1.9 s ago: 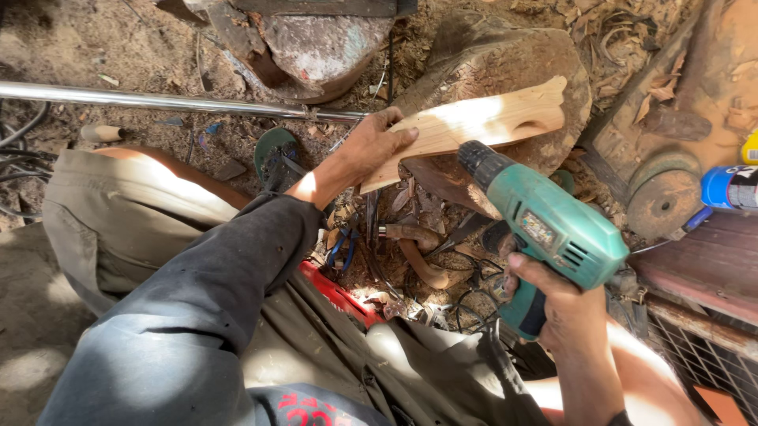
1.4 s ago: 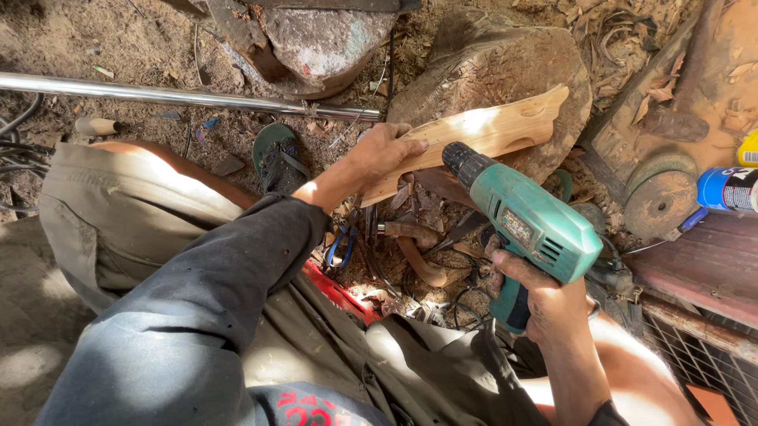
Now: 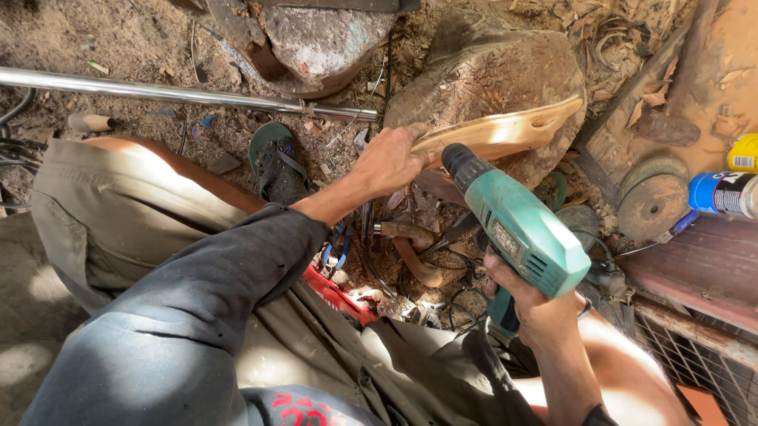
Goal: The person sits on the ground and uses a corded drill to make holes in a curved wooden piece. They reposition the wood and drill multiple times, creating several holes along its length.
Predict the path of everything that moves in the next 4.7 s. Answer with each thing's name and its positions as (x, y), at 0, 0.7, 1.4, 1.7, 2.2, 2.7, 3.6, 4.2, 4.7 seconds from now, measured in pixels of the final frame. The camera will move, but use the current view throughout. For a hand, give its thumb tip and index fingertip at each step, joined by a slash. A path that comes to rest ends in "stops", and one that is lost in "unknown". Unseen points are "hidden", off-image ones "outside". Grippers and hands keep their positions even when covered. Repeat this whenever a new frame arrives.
teal corded drill: (519, 227) (515, 226) (513, 226) (523, 234) (524, 233) (519, 227) (515, 237) (505, 232) (503, 235)
curved wooden piece: (474, 136) (472, 137) (474, 138) (467, 135) (468, 128) (465, 120) (466, 126) stops
left hand: (424, 159)/(422, 132) (429, 157)/(424, 132) (432, 154)/(428, 134) (431, 148)/(426, 129) (404, 156)/(410, 136) (422, 143)/(412, 106) (408, 149)/(409, 120) stops
right hand: (487, 262)/(501, 229) (485, 259)/(499, 226) (483, 260)/(494, 233) (490, 268)/(505, 232) (490, 271)/(503, 234) (485, 270)/(500, 232) (481, 273)/(493, 246) (473, 266)/(480, 246) (471, 271)/(482, 247)

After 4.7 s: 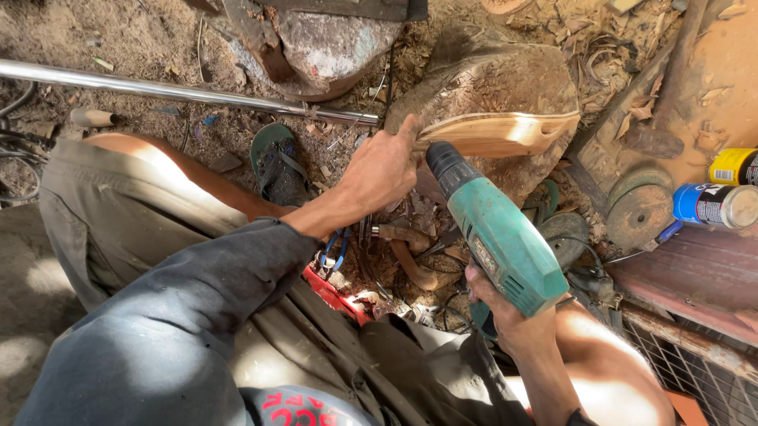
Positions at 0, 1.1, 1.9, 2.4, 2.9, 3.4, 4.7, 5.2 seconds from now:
teal corded drill: (501, 239) (512, 259) (505, 259) (502, 243) (496, 246) (488, 244) (508, 247) (495, 248)
curved wooden piece: (462, 135) (464, 143) (457, 130) (457, 125) (459, 127) (456, 129) (453, 107) (456, 113)
left hand: (411, 159)/(411, 125) (427, 172)/(431, 141) (402, 166)/(405, 121) (398, 164)/(395, 126) (400, 160)/(392, 139) (399, 163)/(392, 137) (389, 141)/(392, 118) (387, 148)/(388, 119)
right hand: (470, 273)/(481, 250) (482, 296)/(505, 254) (474, 295)/(488, 252) (474, 282)/(487, 245) (467, 277)/(476, 254) (461, 275)/(468, 255) (477, 290)/(487, 254) (467, 284)/(477, 253)

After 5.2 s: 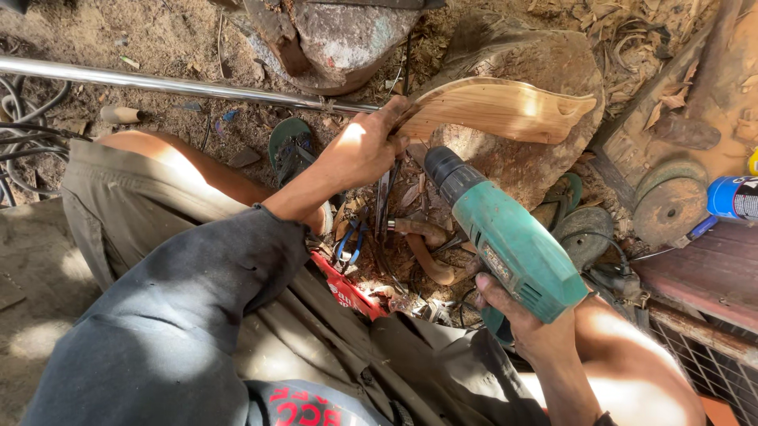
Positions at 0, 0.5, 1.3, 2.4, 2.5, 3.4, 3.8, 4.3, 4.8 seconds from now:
teal corded drill: (512, 244) (512, 241) (515, 245) (510, 241) (510, 243) (502, 241) (486, 236) (598, 252) (628, 262)
curved wooden piece: (474, 104) (477, 103) (471, 103) (477, 107) (481, 107) (482, 112) (491, 112) (484, 132) (508, 158)
left hand: (402, 141)/(403, 112) (404, 140)/(409, 106) (401, 136)/(406, 114) (413, 141)/(413, 106) (408, 145)/(409, 115) (418, 140)/(421, 123) (413, 140)/(413, 116) (396, 165)/(393, 151) (441, 174)/(430, 164)
right hand: (482, 280)/(493, 249) (482, 277)/(490, 250) (484, 279)/(494, 245) (481, 274)/(489, 250) (480, 274)/(486, 255) (474, 272)/(478, 254) (465, 275)/(473, 255) (550, 277)/(571, 239) (578, 282)/(595, 256)

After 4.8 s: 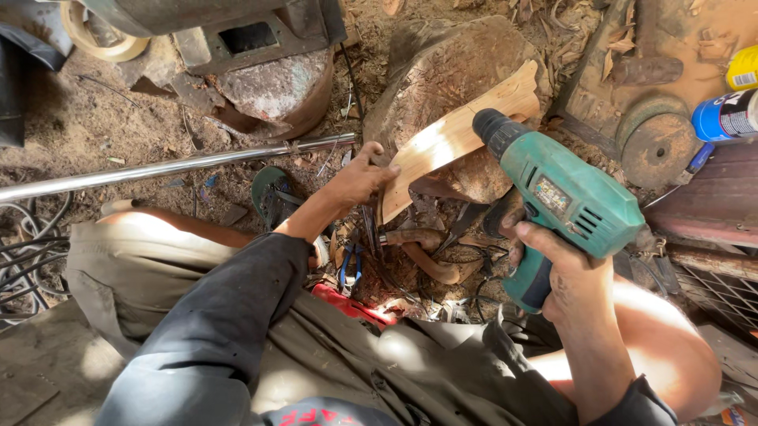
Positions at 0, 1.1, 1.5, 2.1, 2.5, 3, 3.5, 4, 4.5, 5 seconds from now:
teal corded drill: (561, 196) (550, 196) (546, 196) (484, 205) (484, 204) (481, 205) (477, 205) (467, 199) (478, 208) (490, 198)
curved wooden piece: (452, 136) (441, 134) (433, 131) (425, 146) (423, 147) (421, 151) (421, 150) (421, 148) (420, 149) (398, 180)
left hand: (396, 170)/(387, 164) (395, 190)/(396, 173) (395, 193)/(400, 160) (400, 177)/(394, 170) (400, 178)/(393, 169) (399, 184)/(391, 162) (402, 181)/(392, 158) (398, 180)/(392, 161) (402, 179)/(386, 155) (398, 197)/(376, 172)
right hand: (523, 229)/(534, 200) (516, 230)/(526, 195) (515, 230)/(521, 199) (469, 242)/(471, 219) (470, 240)/(471, 215) (466, 238)/(467, 219) (461, 236)/(463, 218) (454, 233)/(454, 212) (460, 244)/(464, 215) (471, 235)/(472, 205)

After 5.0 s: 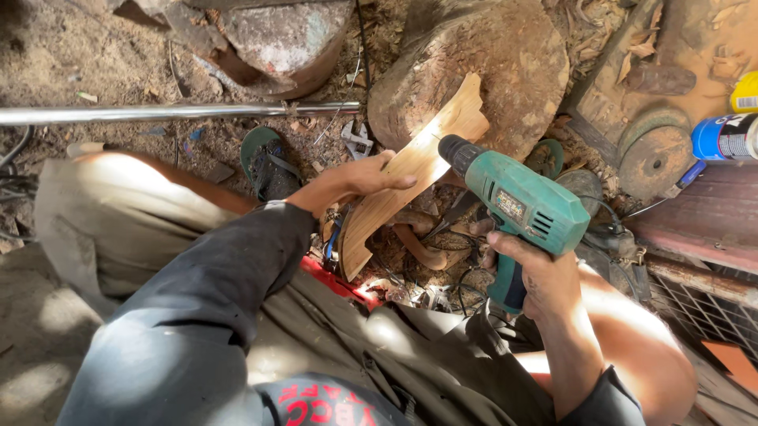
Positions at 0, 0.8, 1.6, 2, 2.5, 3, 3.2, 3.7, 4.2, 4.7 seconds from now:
teal corded drill: (519, 205) (532, 209) (505, 204) (495, 200) (491, 198) (491, 202) (488, 199) (474, 214) (487, 224) (551, 203)
curved wooden piece: (412, 168) (403, 167) (386, 194) (386, 192) (387, 196) (385, 198) (385, 202) (395, 211) (397, 202) (393, 186)
left hand: (410, 186)/(389, 156) (405, 173)/(397, 162) (402, 184)/(398, 156) (403, 183)/(399, 160) (405, 186)/(401, 163) (406, 187)/(402, 165) (406, 187)/(401, 158) (413, 179)/(413, 166) (432, 178)/(427, 158) (424, 154)/(414, 149)
right hand: (493, 241)/(497, 208) (504, 242)/(509, 215) (482, 234)/(485, 210) (475, 229)/(480, 212) (471, 231)/(475, 211) (471, 233)/(475, 214) (470, 231)/(475, 214) (452, 248)/(462, 232) (467, 265)/(471, 243) (517, 232)/(529, 204)

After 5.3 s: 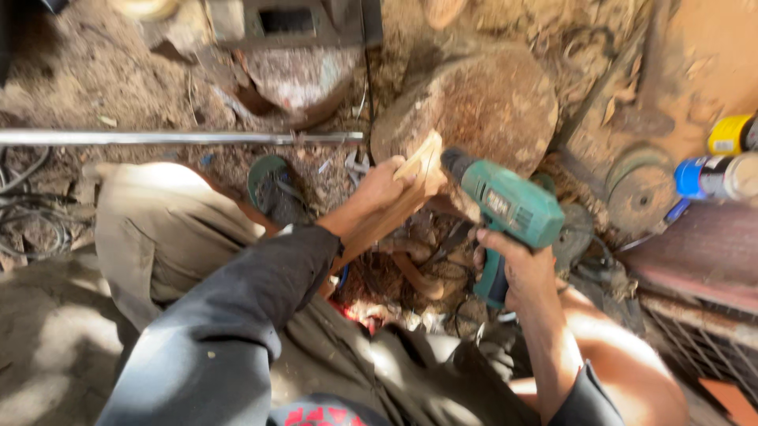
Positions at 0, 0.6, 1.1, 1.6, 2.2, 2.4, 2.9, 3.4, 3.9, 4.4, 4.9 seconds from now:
teal corded drill: (505, 206) (499, 204) (491, 201) (489, 200) (487, 198) (519, 215) (639, 207) (735, 221) (728, 227) (550, 227) (490, 229)
curved wooden piece: (386, 211) (389, 211) (388, 211) (391, 213) (392, 211) (387, 215) (443, 119) (445, 154) (450, 148) (456, 143) (462, 145)
left hand: (414, 177)/(407, 173) (415, 181)/(409, 175) (414, 180)/(410, 176) (416, 182)/(409, 174) (415, 182)/(411, 178) (413, 172)/(409, 170) (433, 137)/(432, 126) (386, 157)/(387, 152) (397, 182)/(412, 185) (396, 154)/(387, 155) (408, 175)/(400, 151)
right hand: (482, 237)/(488, 218) (480, 233)/(489, 209) (470, 230)/(478, 211) (468, 228)/(477, 208) (468, 229)/(478, 206) (489, 244)/(496, 217) (593, 225)/(598, 207) (681, 239)/(691, 225) (668, 256)/(688, 229) (522, 260)/(531, 224) (465, 256)/(474, 232)

